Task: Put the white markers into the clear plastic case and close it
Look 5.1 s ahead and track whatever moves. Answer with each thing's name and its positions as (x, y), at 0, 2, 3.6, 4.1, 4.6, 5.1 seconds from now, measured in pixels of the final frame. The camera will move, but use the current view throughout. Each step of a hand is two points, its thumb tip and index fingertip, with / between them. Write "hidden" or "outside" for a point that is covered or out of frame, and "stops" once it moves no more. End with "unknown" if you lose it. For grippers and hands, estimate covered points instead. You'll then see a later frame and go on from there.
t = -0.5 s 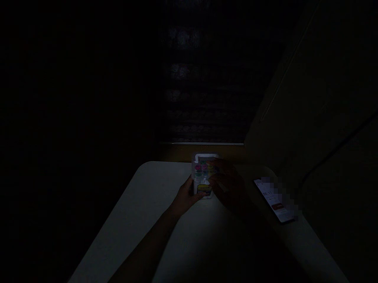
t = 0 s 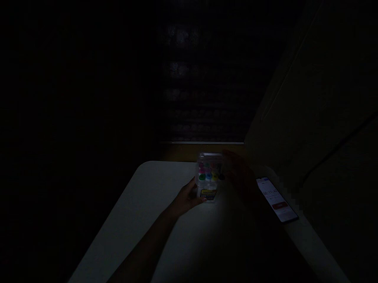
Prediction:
clear plastic case with hinged lid: (207, 180) (203, 181) (186, 174) (185, 173) (173, 171) (166, 170)
bunch of white markers: (207, 176) (203, 178) (195, 175) (196, 177) (201, 181) (204, 184)
left hand: (206, 199)/(205, 179) (199, 191)/(193, 174) (187, 181)/(185, 172) (186, 181)/(186, 175) (176, 180)/(182, 168) (167, 180)/(171, 164)
right hand: (224, 172)/(224, 152) (220, 163)/(219, 158) unknown

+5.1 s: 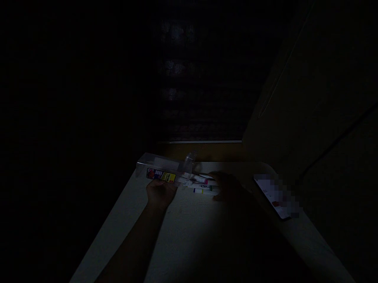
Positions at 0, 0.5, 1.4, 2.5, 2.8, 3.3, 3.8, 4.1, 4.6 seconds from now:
clear plastic case with hinged lid: (164, 171) (162, 169) (155, 170) (141, 170) (144, 168) (147, 168) (149, 166) stops
bunch of white markers: (203, 184) (207, 186) (217, 192) (210, 191) (209, 190) (212, 192) stops
white marker with yellow ends: hidden hidden hidden hidden hidden (229, 224) (229, 224) (224, 238) (222, 225)
left hand: (165, 181)/(169, 165) (163, 181)/(167, 164) (155, 179)/(155, 164) (140, 178)/(143, 166) (142, 175)/(143, 164) (148, 174)/(147, 163) (152, 171)/(150, 160) (157, 171)/(153, 158) (158, 171)/(154, 158)
right hand: (213, 201)/(207, 175) (208, 202)/(204, 174) (182, 241)/(178, 205) (194, 222)/(194, 190) (200, 219)/(202, 186) (221, 228)/(217, 185) (240, 230)/(238, 205) (238, 230)/(236, 203) (226, 223)/(217, 207)

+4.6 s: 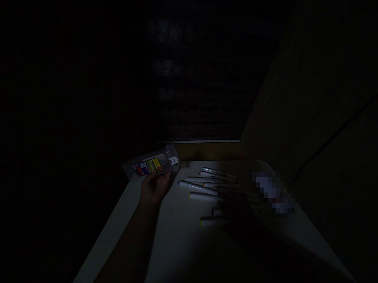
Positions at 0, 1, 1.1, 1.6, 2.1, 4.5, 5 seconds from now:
clear plastic case with hinged lid: (151, 165) (150, 165) (150, 165) (151, 165) (151, 165) hidden (162, 166)
white marker with yellow ends: (221, 222) (212, 235) (210, 237) (210, 206) (210, 211) stops

